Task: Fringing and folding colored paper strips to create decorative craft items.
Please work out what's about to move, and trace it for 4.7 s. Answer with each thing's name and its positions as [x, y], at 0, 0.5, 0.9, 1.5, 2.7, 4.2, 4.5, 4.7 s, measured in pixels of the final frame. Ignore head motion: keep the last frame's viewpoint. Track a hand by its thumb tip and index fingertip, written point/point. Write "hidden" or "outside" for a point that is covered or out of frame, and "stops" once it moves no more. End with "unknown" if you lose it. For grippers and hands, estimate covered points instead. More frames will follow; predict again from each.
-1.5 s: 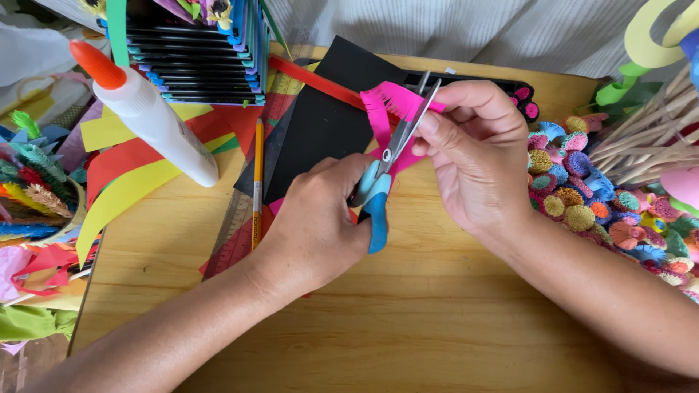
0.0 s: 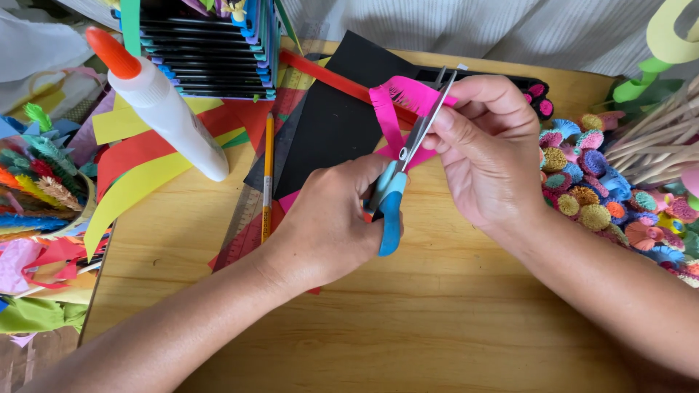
blue-handled scissors: [401, 162] [398, 157] [396, 157] [396, 157] [393, 159] [394, 161] [385, 165] [385, 171]
left hand: [383, 221]/[383, 214] [374, 213]/[387, 204] [373, 210]/[383, 199] [373, 211]/[379, 201] [374, 214]/[383, 201] [374, 215]/[378, 214] [350, 217]/[349, 205] [344, 220]/[352, 204]
right hand: [440, 117]/[451, 97] [443, 114]/[454, 95] [442, 113]/[453, 95] [441, 115]/[449, 93] [438, 118]/[444, 106] [438, 119]/[448, 106] [455, 126]/[455, 41] [453, 163]/[428, 114]

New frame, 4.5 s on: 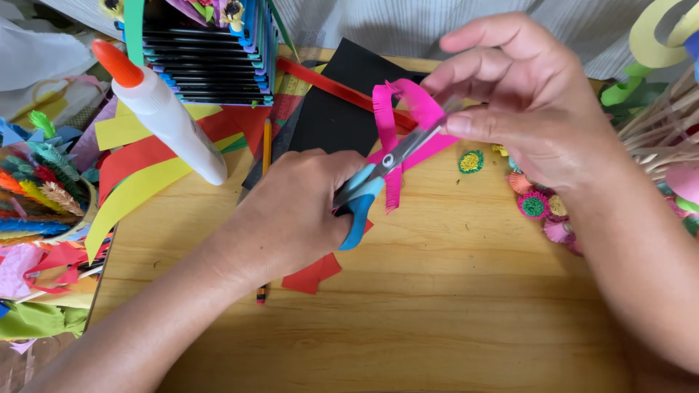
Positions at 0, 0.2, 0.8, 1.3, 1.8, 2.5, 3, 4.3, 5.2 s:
fringed pink paper strip: [402, 88] [403, 99] [399, 103] [402, 95] [405, 94] [412, 90] stops
right hand: [450, 128]/[450, 47] [449, 165]/[424, 117] [435, 152]/[412, 137] [430, 153]/[415, 129] [429, 153]/[413, 130] [431, 154]/[416, 124] [428, 153]/[415, 124] [439, 154]/[418, 121] [437, 155]/[418, 126]

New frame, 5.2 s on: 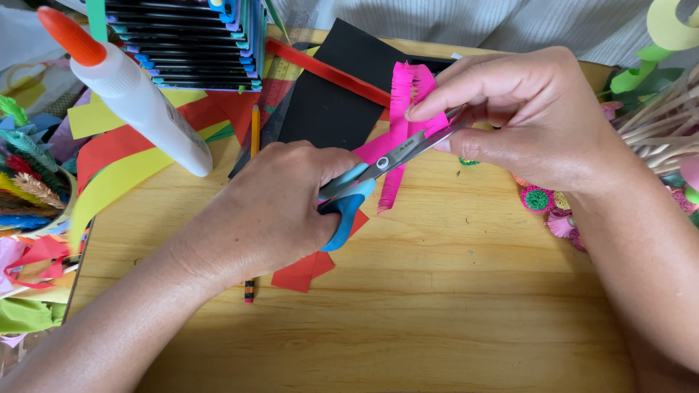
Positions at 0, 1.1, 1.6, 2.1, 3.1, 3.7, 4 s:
blue-handled scissors: [377, 168] [377, 167] [372, 160] [371, 161] [370, 152] stops
fringed pink paper strip: [408, 74] [413, 71] [416, 66] [401, 72] [396, 67] [390, 77] [388, 79]
left hand: [334, 213]/[343, 211] [336, 218]/[369, 183] [330, 212]/[363, 179] [332, 209]/[354, 185] [333, 209]/[359, 187] stops
right hand: [436, 144]/[416, 111] [440, 147]/[420, 105] [443, 139]/[421, 102] [447, 132]/[423, 72] [446, 128]/[422, 76] [432, 128]/[419, 90] [433, 128]/[419, 94]

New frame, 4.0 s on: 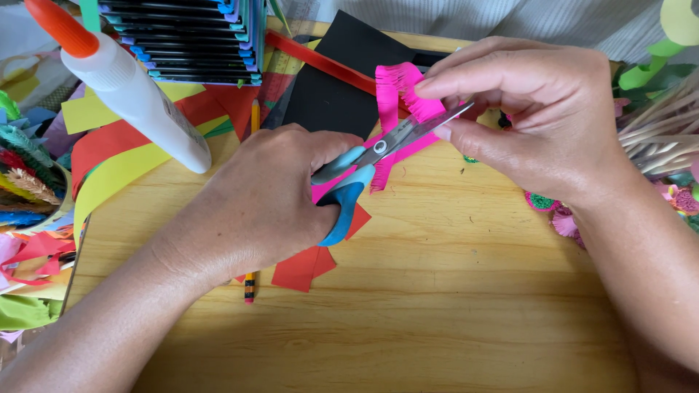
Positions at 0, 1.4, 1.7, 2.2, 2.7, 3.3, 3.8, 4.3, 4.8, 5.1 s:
blue-handled scissors: [375, 152] [375, 149] [375, 148] [337, 163] [406, 279] [409, 269] [406, 271] [402, 269] [409, 257] [412, 259]
fringed pink paper strip: [392, 74] [394, 71] [394, 69] [399, 65] [380, 106] [368, 109] [366, 109] [365, 110] [366, 110] [381, 120]
left hand: [330, 206]/[366, 185] [327, 198]/[356, 185] [327, 197]/[362, 178] [280, 218]/[305, 164] [372, 265]/[376, 248] [350, 269]/[378, 252] [354, 272]/[371, 253] [359, 269]/[368, 249] [384, 284]/[408, 245] [405, 200]/[399, 178]
right hand: [438, 125]/[425, 90] [430, 125]/[425, 85] [432, 123]/[426, 82] [433, 121]/[431, 70] [394, 135]/[384, 104] [380, 145]/[367, 126] [376, 149]/[366, 134] [377, 149]/[366, 137] [379, 147]/[369, 132] [395, 145]/[386, 114]

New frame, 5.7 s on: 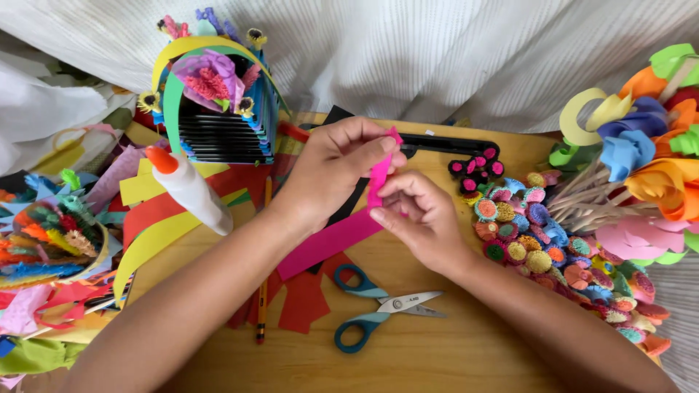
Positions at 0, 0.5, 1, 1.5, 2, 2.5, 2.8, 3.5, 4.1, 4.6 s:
fringed pink paper strip: [381, 170] [426, 176] [441, 142] [405, 103] [391, 161] [393, 153] [392, 151] [393, 151] [388, 159] [387, 163]
left hand: [392, 144]/[396, 148] [410, 162]/[408, 155] [451, 166]/[419, 168] [393, 115]/[352, 143] [424, 132]/[409, 132] [417, 120]/[400, 136] [412, 117]/[396, 134] [411, 118]/[400, 136] [408, 128]/[398, 145] [412, 132]/[411, 144]
right hand: [373, 214]/[382, 197] [404, 204]/[414, 197] [417, 172]/[436, 190] [428, 138]/[422, 64] [404, 154]/[395, 52] [419, 126]/[421, 38] [428, 113]/[417, 35] [418, 125]/[411, 36] [428, 107]/[415, 33] [421, 114]/[415, 33]

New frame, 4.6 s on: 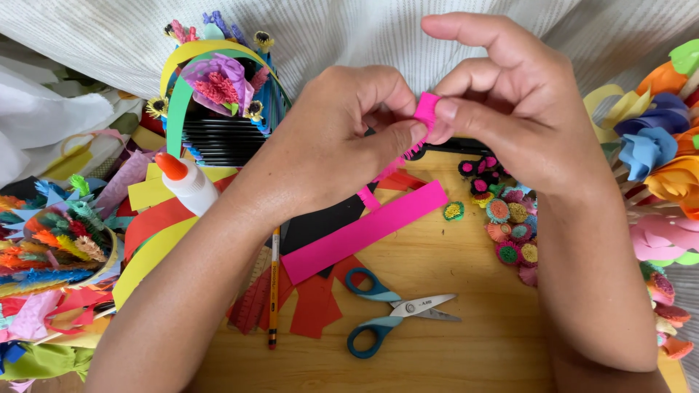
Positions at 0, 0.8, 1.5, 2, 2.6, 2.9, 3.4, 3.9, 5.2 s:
fringed pink paper strip: [402, 158] [405, 152] [410, 146] [404, 143] [412, 139] [409, 131] [411, 134] [413, 143] [419, 115]
left hand: [427, 127]/[426, 139] [411, 118]/[402, 138] [416, 122]/[406, 142] [411, 113]/[403, 136] [416, 122]/[410, 139] [412, 115]/[405, 137] [418, 122]/[411, 140] [406, 122]/[410, 137] [419, 122]/[412, 141]
right hand: [436, 109]/[430, 27] [434, 100]/[423, 26] [428, 109]/[423, 24] [415, 123]/[412, 33] [428, 97]/[424, 24] [429, 108]/[419, 25] [426, 110]/[415, 30] [428, 144]/[418, 25] [429, 98]/[427, 9]

